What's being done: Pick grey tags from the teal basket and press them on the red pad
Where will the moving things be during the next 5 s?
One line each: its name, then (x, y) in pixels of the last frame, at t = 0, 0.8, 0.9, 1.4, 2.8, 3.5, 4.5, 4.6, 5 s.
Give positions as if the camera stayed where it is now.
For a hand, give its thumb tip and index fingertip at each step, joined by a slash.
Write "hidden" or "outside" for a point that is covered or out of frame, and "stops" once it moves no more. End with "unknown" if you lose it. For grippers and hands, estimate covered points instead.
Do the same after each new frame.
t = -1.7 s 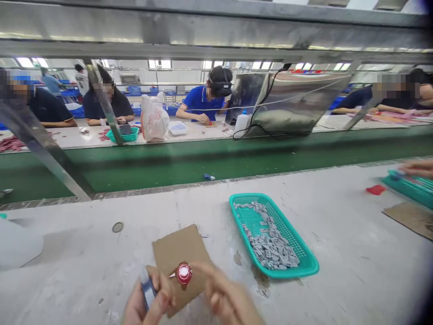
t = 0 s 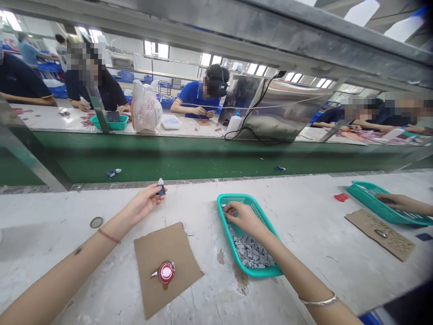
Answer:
blue and grey plastic part: (161, 188) (111, 257) (110, 256) (110, 258) (101, 267) (97, 270) (83, 283) (90, 281) (117, 243)
small grey tag: hidden (193, 248) (183, 256) (187, 258) (150, 262) (129, 265) hidden hidden hidden
left hand: (161, 187)/(165, 187) (128, 252)/(131, 251) (128, 252)/(129, 253) (128, 253)/(128, 254) (131, 264)/(131, 260) (130, 267)/(129, 264) (121, 278)/(124, 275) (122, 277)/(126, 275) (125, 235)/(131, 230)
right hand: (226, 213)/(224, 214) (197, 250)/(197, 252) (188, 259)/(186, 262) (187, 260)/(188, 254) (149, 262)/(151, 257) (131, 264)/(129, 263) (114, 262)/(116, 262) (119, 263)/(117, 259) (229, 215)/(223, 212)

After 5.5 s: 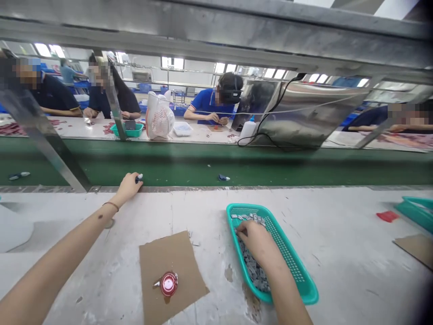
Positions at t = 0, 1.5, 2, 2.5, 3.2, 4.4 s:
blue and grey plastic part: (139, 178) (98, 182) stops
blue and grey plastic part: (223, 178) (154, 232) (145, 246) (146, 244) (154, 251) (158, 258)
small grey tag: hidden (217, 223) (162, 280) (161, 282) (163, 259) (159, 260)
left hand: (142, 182)/(141, 179) (160, 230)/(160, 228) (148, 245)/(150, 241) (150, 244)/(149, 241) (155, 253)/(158, 249) (156, 263)/(158, 255)
right hand: (242, 233)/(238, 235) (219, 226)/(214, 223) (167, 276)/(157, 290) (167, 278)/(159, 290) (164, 259)/(161, 258) (159, 246)/(159, 248)

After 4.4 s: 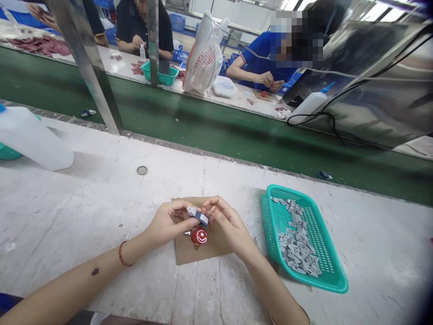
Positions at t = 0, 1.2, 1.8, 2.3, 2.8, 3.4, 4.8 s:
blue and grey plastic part: (198, 216) (167, 152) (161, 141) (157, 132) stops
blue and grey plastic part: (325, 175) (325, 175) (325, 175) (325, 175) (297, 157) (247, 210) (198, 200)
small grey tag: hidden hidden hidden hidden (282, 200) (247, 209) (202, 237)
left hand: (200, 221)/(201, 214) (189, 158)/(186, 152) (206, 142)/(204, 135) (291, 171)/(299, 165) (287, 156)/(284, 156) (238, 204)/(243, 205) (201, 200)/(201, 195)
right hand: (210, 208)/(204, 209) (279, 223)/(273, 221) (286, 225)/(274, 217) (297, 229)/(280, 216) (298, 216)/(284, 205) (258, 213)/(255, 212) (210, 239)/(202, 244)

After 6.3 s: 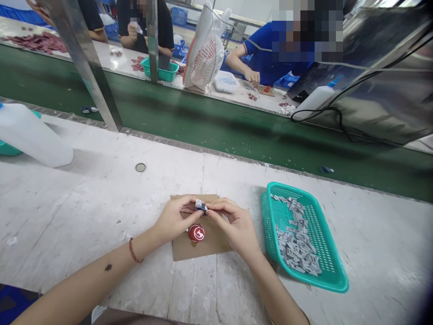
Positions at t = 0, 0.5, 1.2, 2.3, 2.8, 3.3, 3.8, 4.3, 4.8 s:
blue and grey plastic part: (201, 207) (204, 211) (201, 213) (168, 158) (172, 130) (137, 120) stops
blue and grey plastic part: (327, 170) (327, 170) (327, 170) (327, 170) (327, 170) (327, 170) (318, 159) (320, 184) (200, 208)
left hand: (203, 211)/(206, 206) (203, 214)/(208, 209) (205, 219)/(209, 211) (181, 157)/(178, 153) (179, 132)/(178, 130) (239, 144)/(237, 143) (279, 158)/(276, 154) (237, 171)/(242, 170) (194, 201)/(192, 194)
right hand: (207, 210)/(205, 208) (216, 202)/(211, 205) (211, 208)/(210, 209) (288, 202)/(278, 197) (283, 212)/(274, 209) (287, 216)/(278, 209) (289, 220)/(282, 214) (286, 210)/(278, 208) (211, 234)/(206, 239)

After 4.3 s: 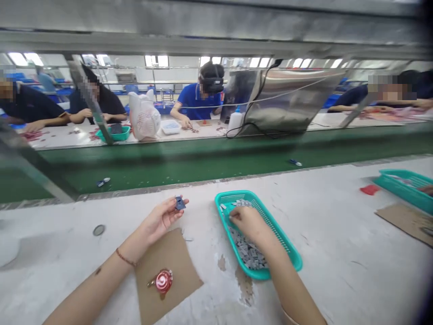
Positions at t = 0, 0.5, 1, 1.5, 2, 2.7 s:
blue and grey plastic part: (179, 203) (109, 255) (100, 254) (102, 251) (113, 247) (113, 249)
small grey tag: hidden (157, 279) (154, 281) (155, 278) (145, 242) (144, 248)
left hand: (176, 200)/(182, 198) (141, 245)/(144, 238) (139, 244)/(143, 239) (140, 246)/(139, 241) (143, 248)/(143, 245) (144, 250)/(140, 251)
right hand: (233, 217)/(228, 217) (159, 273)/(155, 282) (156, 276)/(152, 295) (158, 274)/(152, 291) (146, 244)/(145, 242) (142, 251)/(145, 248)

